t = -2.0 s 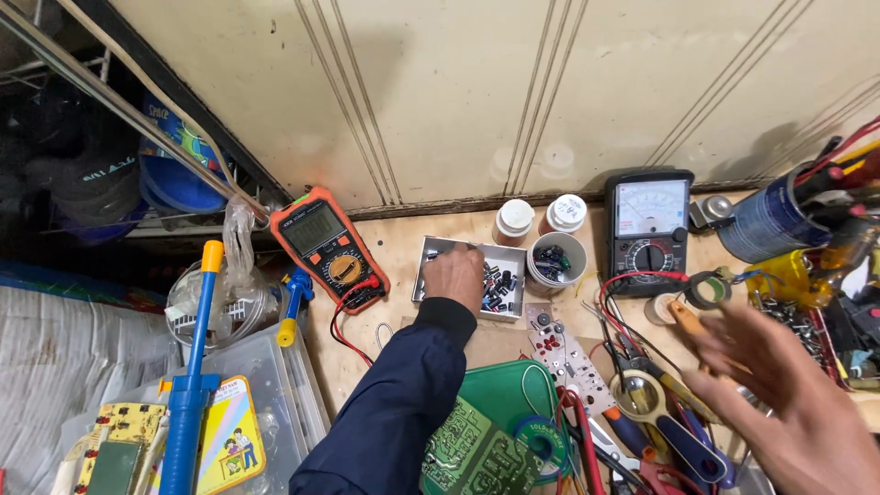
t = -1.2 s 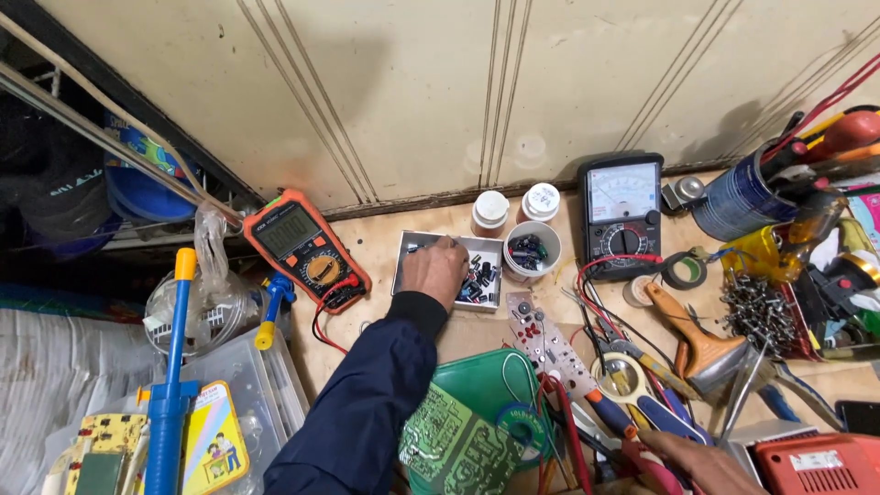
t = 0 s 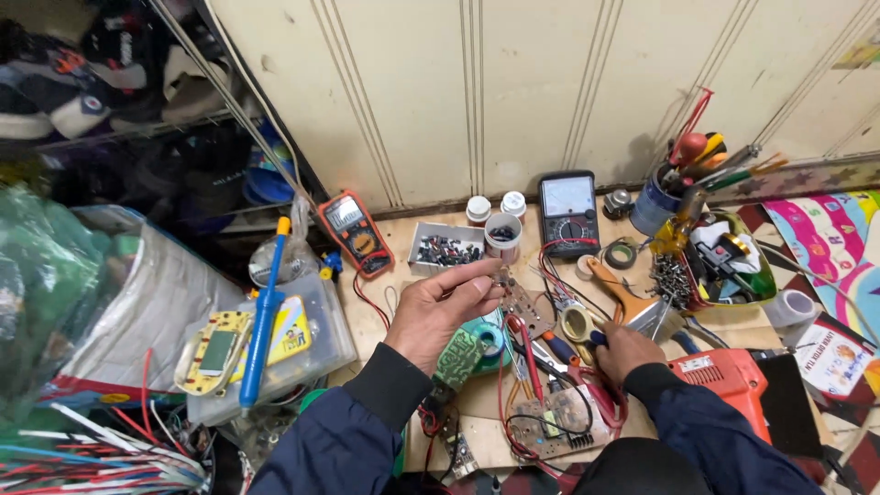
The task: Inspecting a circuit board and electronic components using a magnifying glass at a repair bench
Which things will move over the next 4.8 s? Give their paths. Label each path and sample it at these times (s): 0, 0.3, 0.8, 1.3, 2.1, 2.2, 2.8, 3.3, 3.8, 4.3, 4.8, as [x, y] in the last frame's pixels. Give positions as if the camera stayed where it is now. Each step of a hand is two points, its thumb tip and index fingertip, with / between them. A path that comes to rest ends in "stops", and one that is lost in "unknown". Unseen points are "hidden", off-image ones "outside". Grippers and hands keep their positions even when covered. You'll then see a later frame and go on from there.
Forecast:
cream magnifying glass with blue handle: [586, 333] [601, 271] [513, 227] [494, 238] [448, 273] [448, 272] [450, 272] [529, 243] [562, 247] [556, 256] [544, 259]
small black capacitor: [498, 272] [477, 248] [458, 241] [440, 237] [445, 242] [445, 241] [443, 237] [419, 236] hidden hidden hidden
left hand: [490, 282]/[495, 262] [471, 260]/[473, 241] [455, 254]/[457, 239] [440, 248]/[440, 227] [448, 261]/[441, 237] [447, 260]/[441, 237] [450, 262]/[444, 237] [417, 245]/[420, 235] [446, 247]/[451, 234] [463, 258]/[470, 253] [462, 259]/[466, 260]
right hand: [598, 350]/[606, 338] [620, 297]/[600, 300] [503, 249]/[499, 249] [496, 240]/[478, 244] [454, 274]/[436, 274] [454, 275]/[436, 275] [456, 273]/[437, 274] [533, 256]/[524, 247] [563, 249]/[574, 241] [560, 259]/[555, 258] [548, 264]/[543, 265]

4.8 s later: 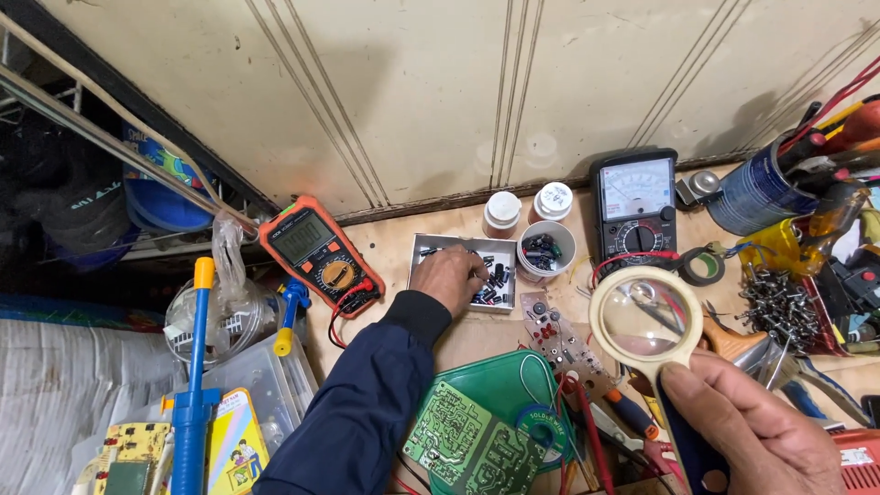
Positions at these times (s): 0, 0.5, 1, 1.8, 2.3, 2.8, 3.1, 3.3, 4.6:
cream magnifying glass with blue handle: [655, 362] [654, 369] [653, 371] [652, 374] [646, 373] [642, 369] [631, 352] [624, 356] [657, 444]
small black capacitor: hidden hidden hidden hidden [469, 259] [477, 259] [499, 275] [515, 293] [524, 299]
left hand: [476, 280]/[481, 280] [477, 279]/[483, 278] [481, 284]/[488, 274] [467, 263]/[462, 260] [465, 267]/[464, 265] [468, 261]/[479, 251] [492, 287]/[503, 260] [510, 310]/[519, 271] [522, 321]/[524, 285]
right hand: [666, 376]/[647, 365] [666, 381]/[649, 377] [662, 391]/[668, 373] [664, 386]/[666, 369] [659, 388]/[658, 367] [654, 377]/[647, 361] [646, 363]/[620, 350] [638, 374]/[607, 352] [684, 483]/[619, 437]

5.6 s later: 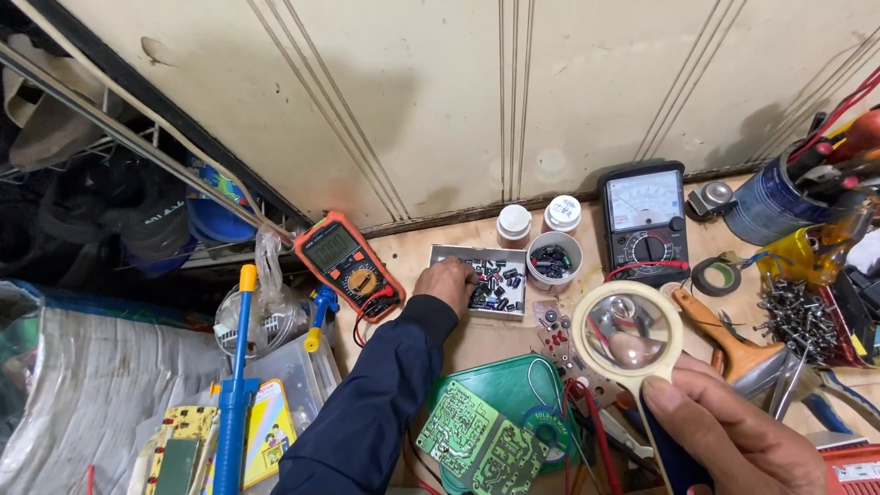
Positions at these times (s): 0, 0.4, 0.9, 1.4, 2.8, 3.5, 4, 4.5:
cream magnifying glass with blue handle: [638, 374] [634, 378] [628, 373] [628, 373] [629, 373] [617, 391] [628, 382] [635, 383]
left hand: [470, 283]/[471, 286] [482, 273]/[485, 269] [469, 288]/[468, 262] [481, 286]/[487, 279] [452, 269]/[451, 266] [431, 279]/[431, 281] [463, 262]/[470, 257] [463, 272]/[468, 266]
right hand: [650, 392]/[646, 375] [648, 401]/[655, 369] [641, 394]/[643, 367] [640, 388]/[638, 369] [639, 399]/[636, 366] [630, 418]/[634, 387] [640, 408]/[647, 377] [652, 401]/[664, 375]

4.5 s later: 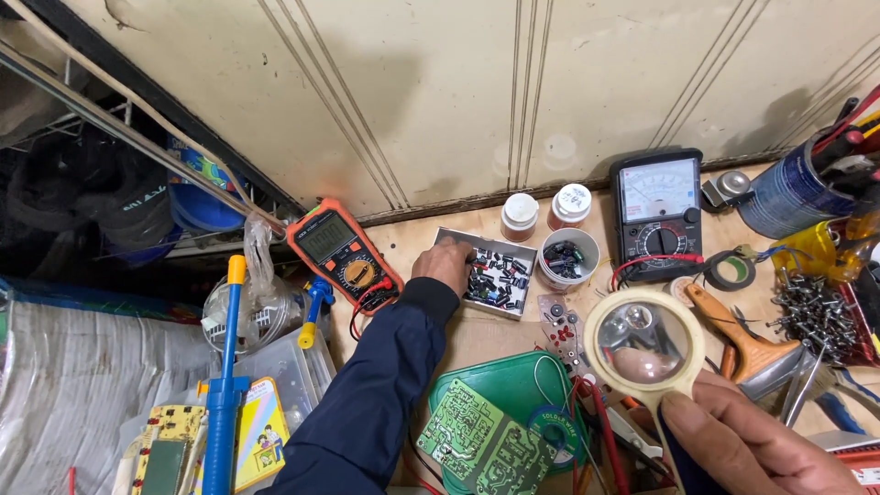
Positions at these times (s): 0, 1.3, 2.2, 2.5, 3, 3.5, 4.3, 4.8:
cream magnifying glass with blue handle: [655, 391] [657, 395] [640, 382] [631, 371] [656, 372] [679, 443] [681, 485] outside
small black capacitor: hidden hidden hidden [488, 261] [476, 331] [494, 415] [561, 439] [545, 428]
left hand: [464, 264]/[469, 258] [477, 256]/[480, 252] [483, 251]/[480, 253] [491, 272]/[480, 260] [459, 352]/[475, 310] [475, 455]/[475, 397] [558, 473]/[546, 424] [538, 449]/[517, 399]
right hand: [675, 411]/[686, 382] [670, 421]/[676, 400] [651, 402]/[638, 369] [643, 383]/[643, 366] [660, 387]/[646, 369] [683, 458]/[668, 438] outside/[629, 464] outside

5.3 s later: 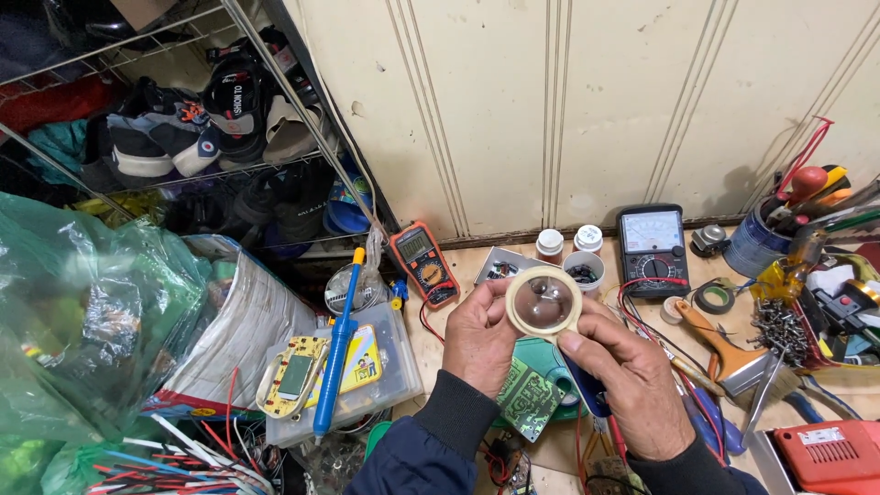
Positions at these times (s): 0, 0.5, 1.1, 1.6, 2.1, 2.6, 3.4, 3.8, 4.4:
left hand: [539, 305]/[529, 289] [536, 305]/[529, 291] [536, 308]/[530, 292] [530, 308]/[529, 295] [529, 299]/[534, 293] [524, 298]/[532, 294] [517, 296]/[526, 295] [522, 301]/[527, 295] [526, 300]/[529, 292]
right hand: [561, 335]/[555, 355] [561, 339]/[550, 351] [562, 340]/[551, 351] [561, 341]/[550, 352] [560, 341]/[549, 356] [556, 341]/[545, 357] [557, 341]/[543, 354] [554, 344]/[545, 358] [555, 347]/[538, 349]

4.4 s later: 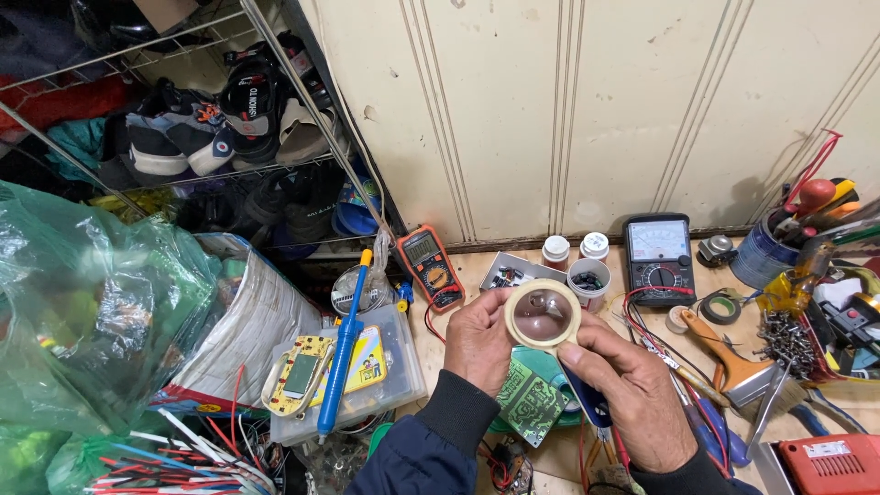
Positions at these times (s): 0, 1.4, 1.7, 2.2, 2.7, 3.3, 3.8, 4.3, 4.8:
cream magnifying glass with blue handle: [554, 344] [567, 333] [624, 301] [645, 285] [674, 315] [653, 371] [635, 433] [654, 451] [643, 461]
green circuit board with brown component side: [529, 404] [529, 404] [529, 404] [529, 404] [520, 388] [519, 396] [564, 456] [577, 472] [573, 458]
left hand: [533, 303]/[536, 296] [547, 311]/[549, 296] [522, 269]/[525, 276] [452, 327]/[462, 323] [483, 383]/[473, 391] [492, 398]/[486, 406] outside outside outside/[570, 481]
right hand: [561, 349]/[544, 351] [574, 339]/[554, 335] [628, 312]/[620, 304] [675, 354]/[642, 289] [671, 323]/[663, 316] [650, 378]/[648, 387] [631, 446]/[612, 427] [642, 463]/[635, 441] [627, 471]/[632, 463]

